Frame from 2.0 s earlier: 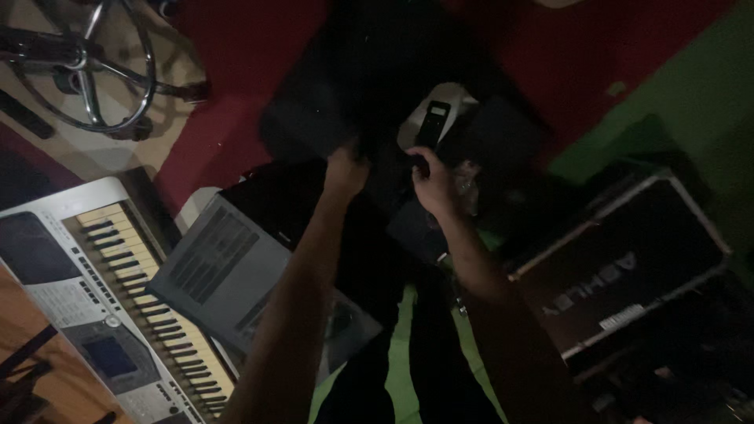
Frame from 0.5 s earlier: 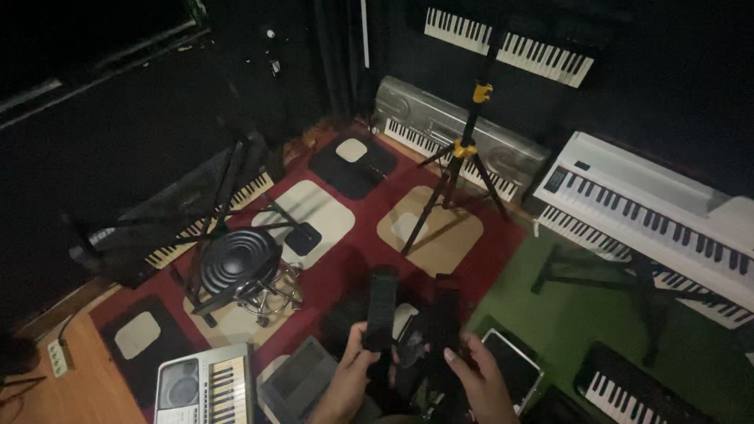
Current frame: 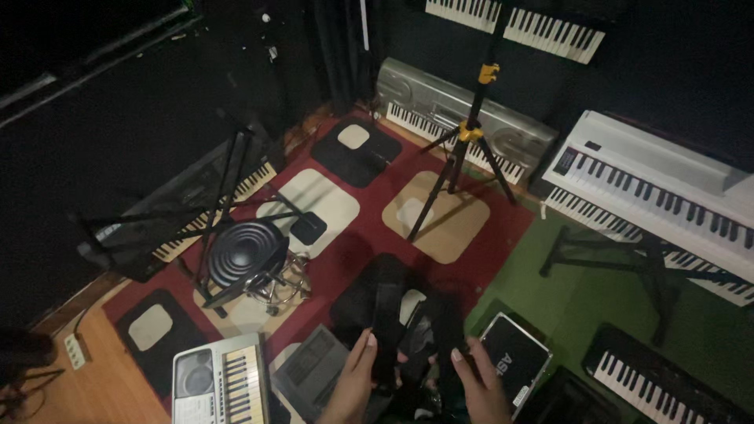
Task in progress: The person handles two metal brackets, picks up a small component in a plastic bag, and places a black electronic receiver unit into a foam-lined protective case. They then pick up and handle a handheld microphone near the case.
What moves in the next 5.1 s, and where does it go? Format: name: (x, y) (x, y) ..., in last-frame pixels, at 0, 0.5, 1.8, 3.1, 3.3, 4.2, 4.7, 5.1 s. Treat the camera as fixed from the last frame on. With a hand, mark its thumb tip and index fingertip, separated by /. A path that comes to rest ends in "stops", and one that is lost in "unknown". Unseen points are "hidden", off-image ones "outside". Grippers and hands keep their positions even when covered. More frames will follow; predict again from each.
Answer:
black metal rack bracket: (386, 320) (379, 339) outside outside outside hidden hidden hidden
black metal rack bracket: (449, 336) (441, 324) outside hidden hidden hidden hidden hidden
left hand: (369, 334)/(372, 328) (374, 364)/(386, 353) outside outside outside unknown
right hand: (458, 348)/(471, 347) (457, 336)/(448, 332) outside unknown

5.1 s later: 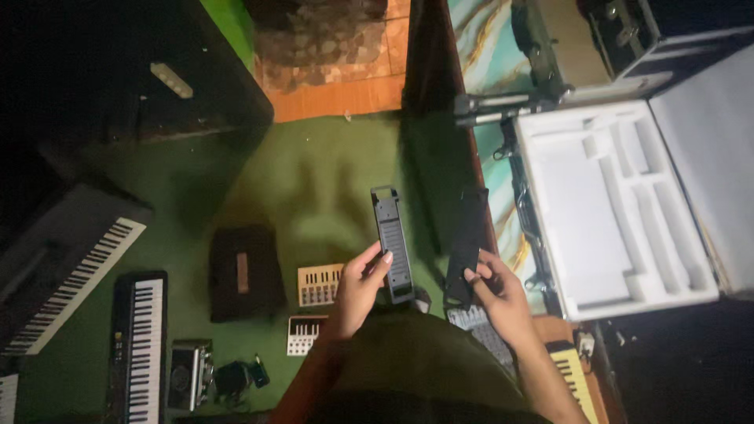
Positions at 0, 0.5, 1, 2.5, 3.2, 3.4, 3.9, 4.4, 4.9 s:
black metal rack bracket: (392, 245) (403, 169) (378, 72) outside (502, 69) (509, 63) (509, 69) stops
black metal rack bracket: (468, 247) (464, 180) (442, 99) (511, 24) (504, 86) (507, 80) stops
left hand: (390, 258)/(389, 242) (399, 178)/(401, 173) (370, 79)/(373, 77) outside (492, 73)/(497, 64) (496, 70)/(501, 63) (496, 76)/(507, 74) (515, 40)/(525, 40) outside
right hand: (469, 275)/(470, 253) (468, 188)/(468, 178) (439, 109)/(443, 92) (509, 7)/(514, 12) (490, 65)/(497, 73) (495, 62)/(499, 71) (500, 63)/(515, 73) (513, 46)/(527, 57) outside

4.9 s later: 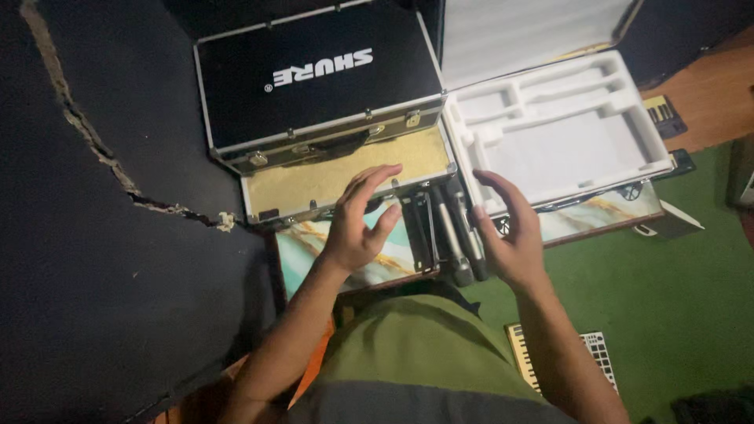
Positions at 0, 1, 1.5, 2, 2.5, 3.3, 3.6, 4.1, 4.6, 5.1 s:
left hand: (396, 208)/(395, 169) (630, 253)/(633, 210) outside outside outside outside outside outside outside outside
right hand: (476, 211)/(482, 172) (722, 330)/outside outside outside outside outside outside outside outside outside

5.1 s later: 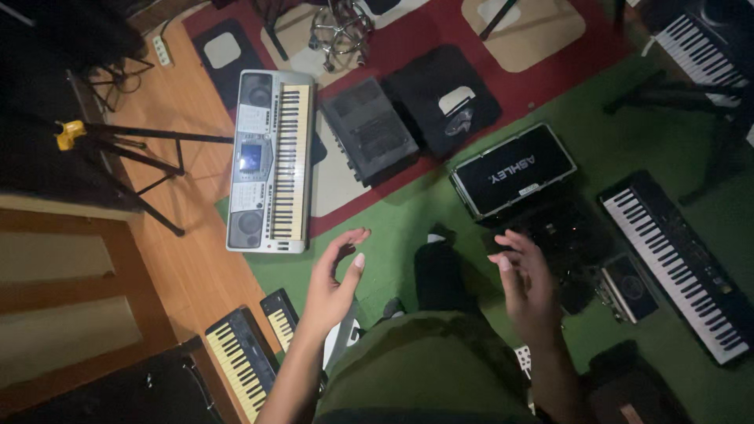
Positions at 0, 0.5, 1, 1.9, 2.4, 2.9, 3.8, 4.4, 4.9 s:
black component in clear plastic bag: (458, 122) (458, 122) (458, 122) (458, 122) (458, 122) (458, 122) (459, 124) (466, 104) (480, 55)
left hand: (361, 261)/(359, 232) (426, 125)/(422, 101) (451, 65)/(449, 48) outside (453, 56)/(453, 53) (440, 102)/(438, 102) (455, 131)/(451, 127) (461, 104)/(456, 100) (475, 45)/(475, 44)
right hand: (505, 262)/(509, 236) (571, 122)/(573, 97) (599, 80)/(603, 63) (558, 21)/(570, 13) (513, 74)/(522, 73) (486, 126)/(489, 127) (452, 134)/(459, 131) (465, 115)/(469, 116) (483, 82)/(481, 85)

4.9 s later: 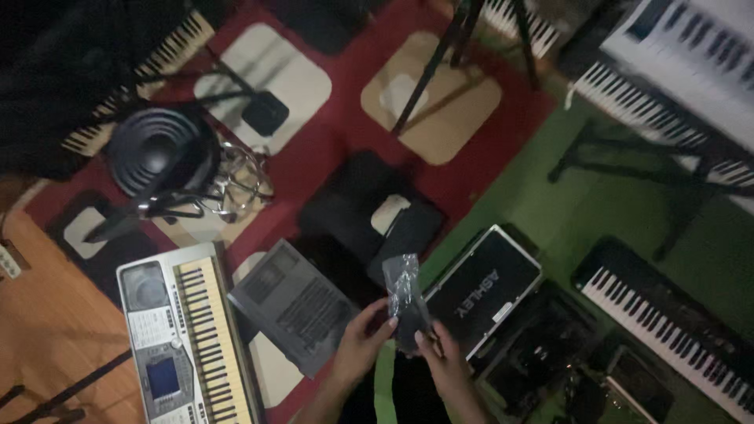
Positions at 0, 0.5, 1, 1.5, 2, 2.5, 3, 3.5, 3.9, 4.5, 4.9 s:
black component in clear plastic bag: (405, 300) (446, 388) outside outside outside outside outside outside outside outside outside
left hand: (394, 320)/(394, 301) outside/(429, 421) outside outside outside outside outside outside outside outside outside
right hand: (421, 331)/(418, 320) outside/(474, 395) outside outside outside outside outside outside outside outside outside

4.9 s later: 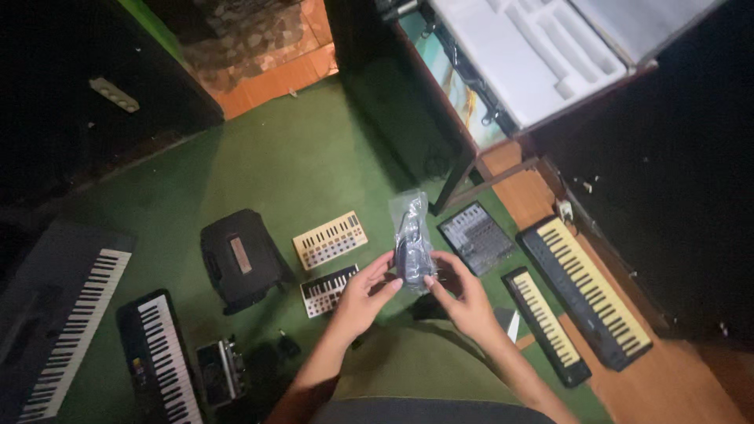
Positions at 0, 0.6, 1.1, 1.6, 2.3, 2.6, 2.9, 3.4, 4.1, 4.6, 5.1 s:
black component in clear plastic bag: (412, 241) (438, 144) (393, 47) outside outside outside outside outside outside outside outside
left hand: (399, 285)/(391, 255) (433, 184)/(423, 164) (385, 87)/(381, 73) (352, 26)/(353, 18) outside outside outside outside outside outside outside
right hand: (428, 282)/(430, 257) (460, 177)/(458, 158) (410, 74)/(411, 61) (378, 28)/(380, 18) outside outside outside outside outside outside outside

